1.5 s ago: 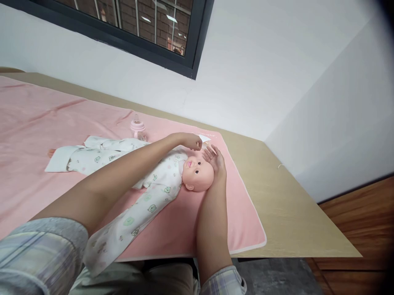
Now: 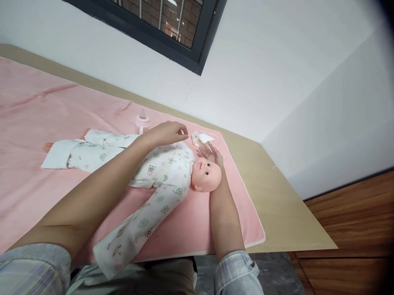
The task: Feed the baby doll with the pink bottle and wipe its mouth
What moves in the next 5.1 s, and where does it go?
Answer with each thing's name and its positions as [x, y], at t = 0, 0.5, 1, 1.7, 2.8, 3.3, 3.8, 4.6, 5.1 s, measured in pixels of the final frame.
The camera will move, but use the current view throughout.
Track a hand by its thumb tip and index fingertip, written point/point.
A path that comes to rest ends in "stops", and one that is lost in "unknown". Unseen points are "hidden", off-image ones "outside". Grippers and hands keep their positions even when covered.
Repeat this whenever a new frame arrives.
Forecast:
white folded tissue: [205, 138] [205, 138] [204, 134] [195, 133] [192, 141] [192, 149] [188, 158] [187, 169] [189, 170]
left hand: [186, 137]/[186, 137] [187, 137]/[186, 138] [195, 137]/[190, 142] [195, 122]/[192, 141] [198, 146]/[191, 144] [198, 155]/[200, 142] [200, 157]/[200, 156] [198, 167]/[199, 168] [199, 167]/[200, 167]
right hand: [213, 146]/[208, 141] [214, 145]/[208, 141] [221, 138]/[214, 136] [212, 140]/[207, 135] [222, 146]/[212, 138] [209, 152]/[203, 147] stops

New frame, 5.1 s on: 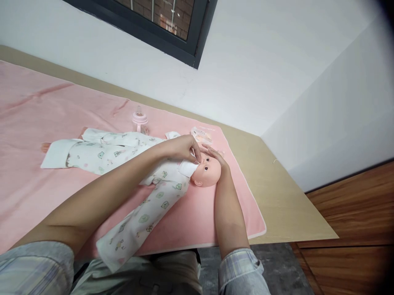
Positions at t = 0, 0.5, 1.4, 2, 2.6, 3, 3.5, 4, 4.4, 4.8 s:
white folded tissue: [188, 166] [188, 167] [187, 164] [188, 162] [192, 159] stops
left hand: [198, 163]/[199, 163] [196, 162]/[198, 163] [194, 158]/[197, 160] [194, 155]/[198, 158] [198, 155]/[203, 153] [198, 154]/[204, 151] [200, 156]/[205, 158] [201, 158]/[205, 161] [201, 158]/[205, 161] [201, 156]/[206, 157]

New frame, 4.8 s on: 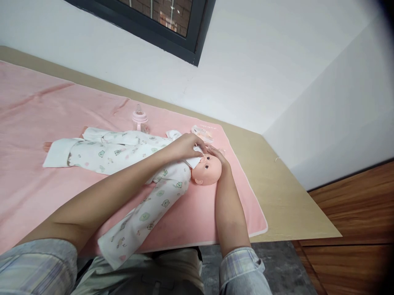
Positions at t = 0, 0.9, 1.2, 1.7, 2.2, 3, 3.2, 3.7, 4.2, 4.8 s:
white folded tissue: [194, 160] [191, 164] [189, 165] [189, 164] [188, 161] [192, 158] [193, 158] [193, 161] [194, 160] [191, 149]
left hand: [201, 154]/[206, 155] [195, 158]/[199, 155] [194, 158]/[199, 159] [194, 158]/[198, 159] [193, 154]/[196, 156] [197, 152]/[201, 155] [196, 152]/[201, 154] [200, 155]/[205, 158] [201, 154]/[205, 157] [195, 144]/[199, 142]

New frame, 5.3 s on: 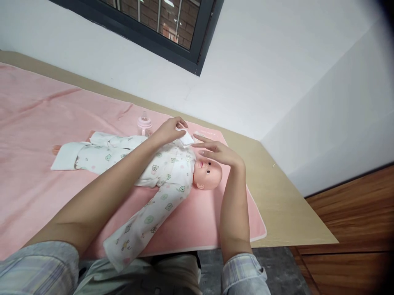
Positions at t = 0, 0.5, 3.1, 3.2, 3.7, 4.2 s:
white folded tissue: [185, 137] [199, 136] [206, 139] [206, 139] hidden hidden
pink baby bottle: [145, 125] [145, 125] [171, 116] [177, 120] [191, 135] [193, 132]
clear bottle cap: hidden hidden [229, 139] [227, 130] [208, 124] [211, 123]
left hand: [184, 132]/[186, 128] [182, 122]/[180, 121] [172, 124]/[171, 106] [178, 128]/[180, 108] [194, 142]/[200, 122] [200, 142]/[200, 117]
right hand: [199, 153]/[190, 146] [206, 137]/[202, 133] [223, 138]/[232, 133] [222, 132]/[232, 123] [198, 130]/[213, 109] [198, 130]/[221, 109]

